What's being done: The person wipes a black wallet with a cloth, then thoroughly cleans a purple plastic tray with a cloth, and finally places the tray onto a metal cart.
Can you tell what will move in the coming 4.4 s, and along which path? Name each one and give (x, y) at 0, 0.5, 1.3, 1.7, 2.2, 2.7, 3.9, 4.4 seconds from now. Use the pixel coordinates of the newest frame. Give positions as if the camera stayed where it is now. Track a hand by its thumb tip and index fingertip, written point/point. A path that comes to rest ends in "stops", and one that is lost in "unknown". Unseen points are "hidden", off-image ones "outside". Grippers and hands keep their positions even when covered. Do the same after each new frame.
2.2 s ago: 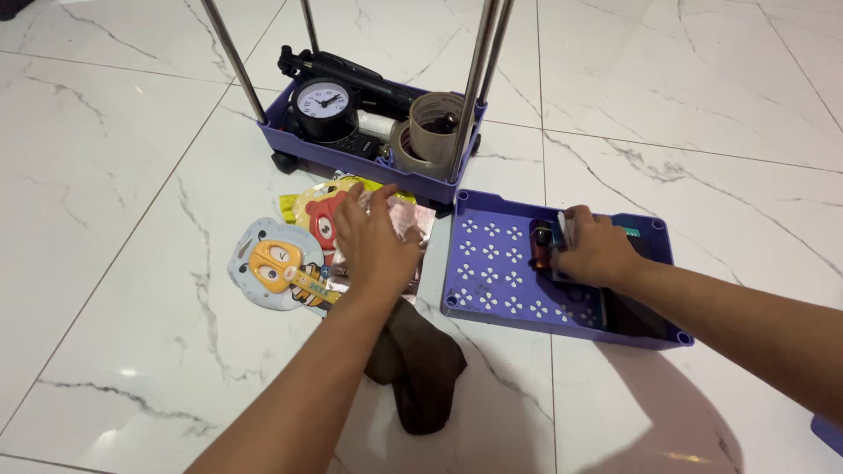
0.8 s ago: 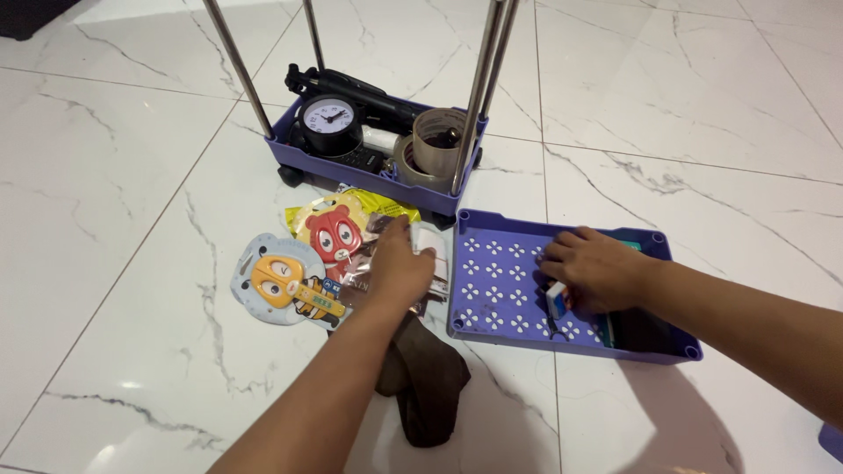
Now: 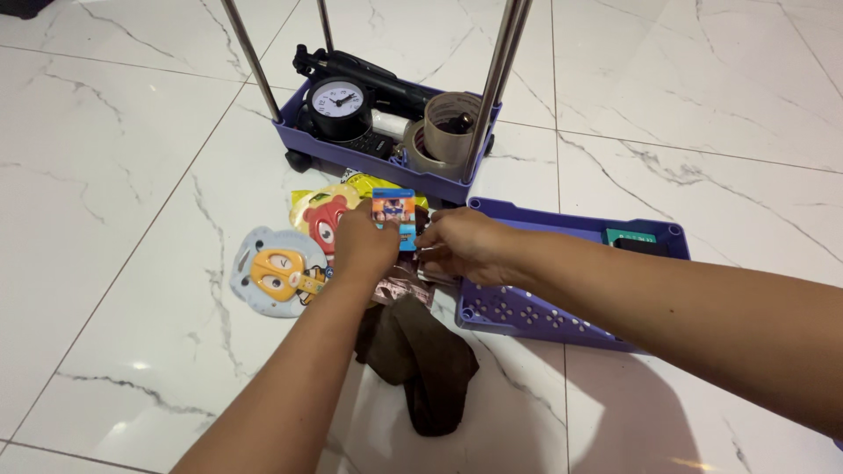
black wallet: (637, 248) (637, 248) (568, 298) (430, 231) (373, 234) (475, 239) (512, 220) (652, 276)
dark olive cloth: (421, 362) (421, 362) (421, 362) (421, 362) (403, 368) (592, 233) (625, 357) (711, 268)
small blue card pack: (394, 219) (411, 224) stops
small dark bottle: (421, 224) (428, 229) (442, 241) stops
left hand: (392, 222)/(381, 205) (479, 228)/(476, 196) (533, 242)/(581, 273) (381, 177)/(447, 199) (316, 182)/(386, 193) (421, 179)/(489, 184) (452, 167)/(505, 181) (593, 203)/(586, 224)
right hand: (418, 240)/(416, 228) (567, 257)/(586, 227) (545, 316)/(559, 278) (460, 345)/(461, 300) (428, 387)/(397, 327) (597, 254)/(595, 190) (640, 316)/(622, 281) (671, 182)/(639, 167)

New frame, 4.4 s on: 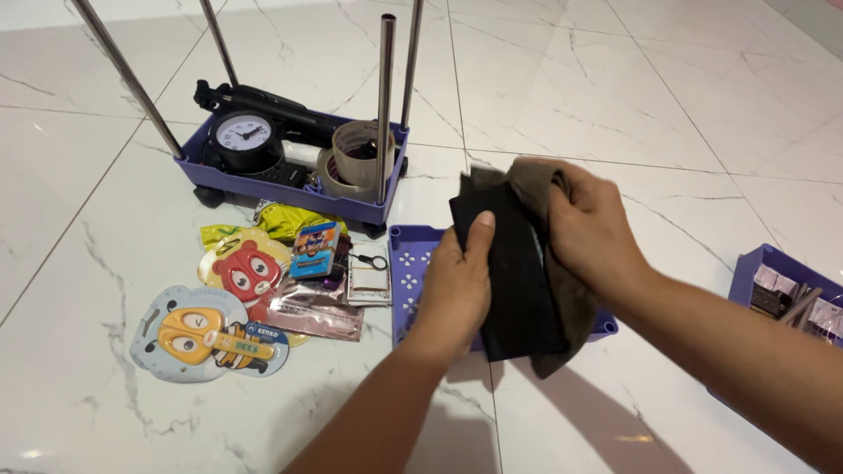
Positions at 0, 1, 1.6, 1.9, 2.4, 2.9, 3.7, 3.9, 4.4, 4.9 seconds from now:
black wallet: (511, 270) (408, 251) (434, 318) (442, 289) (437, 278) (421, 247) (473, 245) (458, 242) (401, 235) (524, 281)
dark olive cloth: (556, 257) (480, 338) (421, 251) (422, 199) (453, 257) (525, 270) (490, 199) (468, 196) (442, 304) (532, 186)
left hand: (481, 210)/(483, 229) (381, 200)/(441, 225) (401, 237)/(456, 204) (414, 222)/(463, 212) (406, 225)/(443, 218) (390, 201)/(432, 208) (438, 190)/(459, 200) (429, 195)/(433, 206) (375, 218)/(372, 228) (489, 221)/(479, 231)
right hand: (541, 186)/(517, 175) (507, 269)/(482, 251) (426, 327)/(396, 244) (438, 212)/(424, 180) (429, 211)/(414, 189) (582, 194)/(548, 210) (506, 188)/(475, 174) (480, 205)/(461, 178) (503, 333)/(483, 316) (560, 178)/(541, 193)

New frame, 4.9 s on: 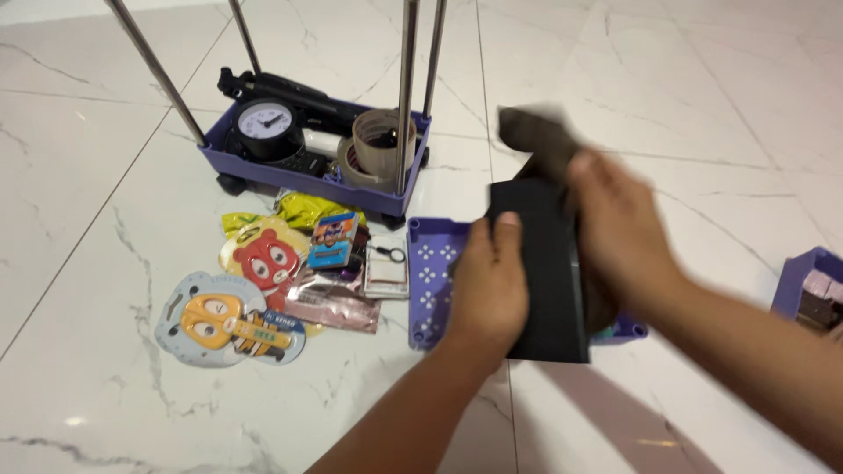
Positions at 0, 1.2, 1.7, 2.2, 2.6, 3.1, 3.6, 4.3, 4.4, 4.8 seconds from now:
black wallet: (543, 270) (455, 229) (412, 241) (374, 241) (334, 247) (322, 243) (321, 271) stops
dark olive cloth: (553, 171) (496, 299) (495, 281) (575, 230) (641, 210) (623, 197) (653, 195) (727, 287) (731, 304) (722, 314)
left hand: (505, 208)/(494, 219) (434, 189)/(400, 207) (389, 200)/(425, 218) (352, 202)/(375, 212) (325, 206)/(327, 212) (314, 235)/(300, 207) (440, 209)/(443, 185) (578, 285)/(516, 254) (562, 298)/(527, 266) (562, 291)/(510, 250)
right hand: (580, 161)/(559, 177) (477, 242)/(468, 226) (489, 250)/(481, 247) (629, 173)/(603, 170) (665, 156)/(632, 156) (656, 149)/(619, 150) (660, 143)/(624, 149) (786, 235)/(748, 236) (788, 248)/(755, 246) (774, 257)/(751, 258)

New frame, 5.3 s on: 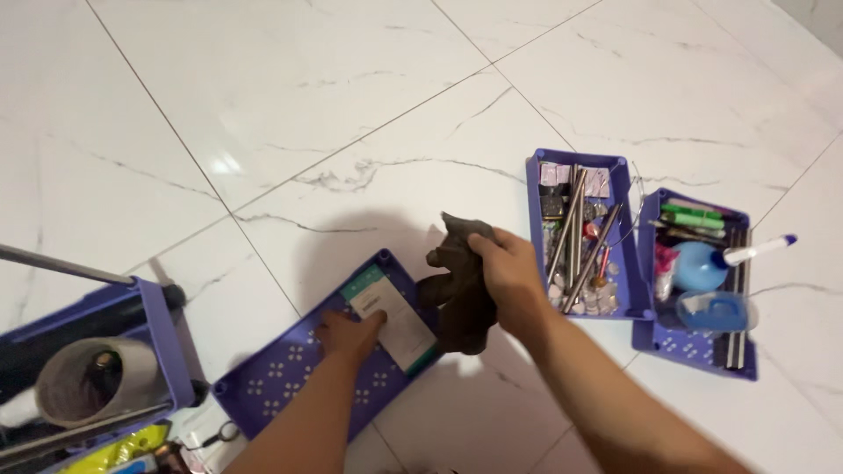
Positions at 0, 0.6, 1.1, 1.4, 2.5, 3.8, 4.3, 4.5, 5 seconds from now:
dark olive cloth: (461, 287) (473, 341) (486, 363) (520, 418) (467, 376) outside outside outside outside
purple perforated plastic tray: (329, 362) (329, 362) (329, 362) (329, 362) (317, 358) (398, 374) stops
purple wheeled cart with metal poles: (66, 388) (66, 388) (66, 388) (66, 388) (24, 373) (250, 261) (270, 258) stops
left hand: (386, 314)/(337, 315) (386, 316)/(319, 325) (336, 366)/(288, 348) outside/(176, 473) (151, 278)/(147, 266) (367, 307)/(347, 269) outside outside outside
right hand: (475, 236)/(464, 236) (494, 292)/(485, 289) (519, 297)/(494, 292) (566, 350)/(535, 337) (412, 367)/(426, 347) (522, 417)/(536, 417) outside outside outside

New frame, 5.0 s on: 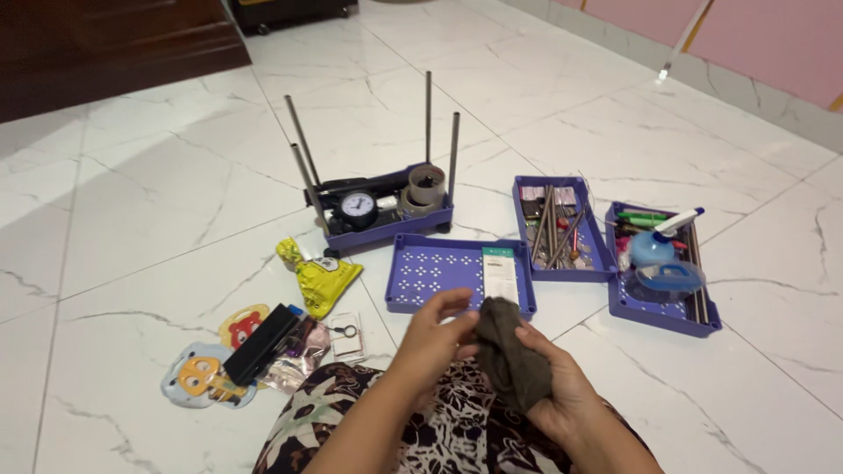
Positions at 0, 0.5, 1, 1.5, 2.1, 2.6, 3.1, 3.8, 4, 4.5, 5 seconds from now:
dark olive cloth: (511, 353) (534, 335) (540, 320) (524, 301) (421, 208) (461, 282) (414, 299) (376, 232) (397, 275) (415, 318) (491, 318)
teal and white box: (499, 276) (499, 276) (505, 252) (457, 248) (407, 277) (356, 261) (379, 301) (341, 265) (306, 280) (289, 309) (289, 305)
left hand: (472, 316)/(469, 297) (469, 294)/(457, 288) (523, 283)/(495, 248) (449, 262)/(447, 249) (389, 256)/(437, 260) (362, 257)/(369, 243) (375, 300)/(400, 295) (341, 276)/(362, 270) (303, 297)/(331, 282) (286, 327)/(310, 320) (404, 299)/(393, 309)
right hand: (520, 330)/(504, 319) (560, 326)/(537, 323) (563, 316)/(540, 312) (545, 291)/(528, 284) (438, 219)/(431, 197) (465, 263)/(465, 247) (413, 277)/(401, 265) (381, 226)/(381, 219) (400, 256)/(397, 253) (421, 296)/(414, 292) (504, 299)/(498, 296)

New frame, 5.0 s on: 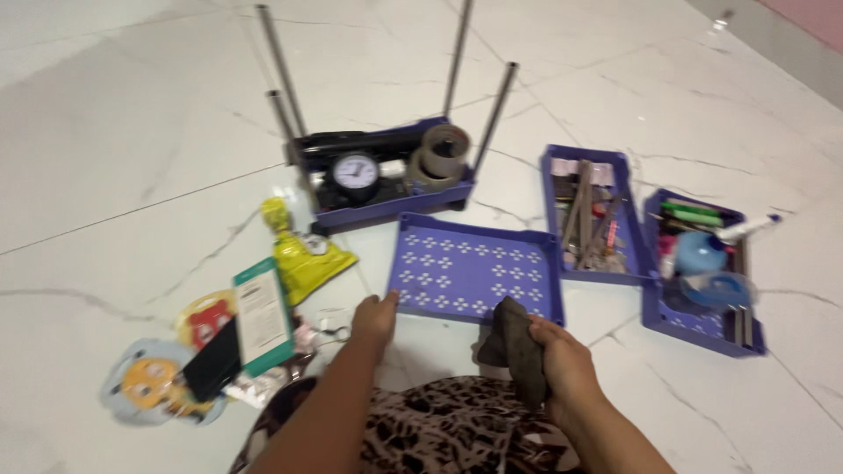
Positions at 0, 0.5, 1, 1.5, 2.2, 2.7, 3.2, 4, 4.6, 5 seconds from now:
dark olive cloth: (514, 348) (559, 344) (827, 208) (486, 447) hidden hidden hidden hidden hidden hidden
purple perforated plastic tray: (476, 271) (469, 289) (534, 183) outside hidden outside outside outside outside outside
left hand: (394, 292)/(378, 300) (396, 320)/(398, 315) (377, 265)/(377, 240) unknown
right hand: (536, 329)/(524, 317) (587, 325)/(572, 307) outside outside/(500, 441) unknown

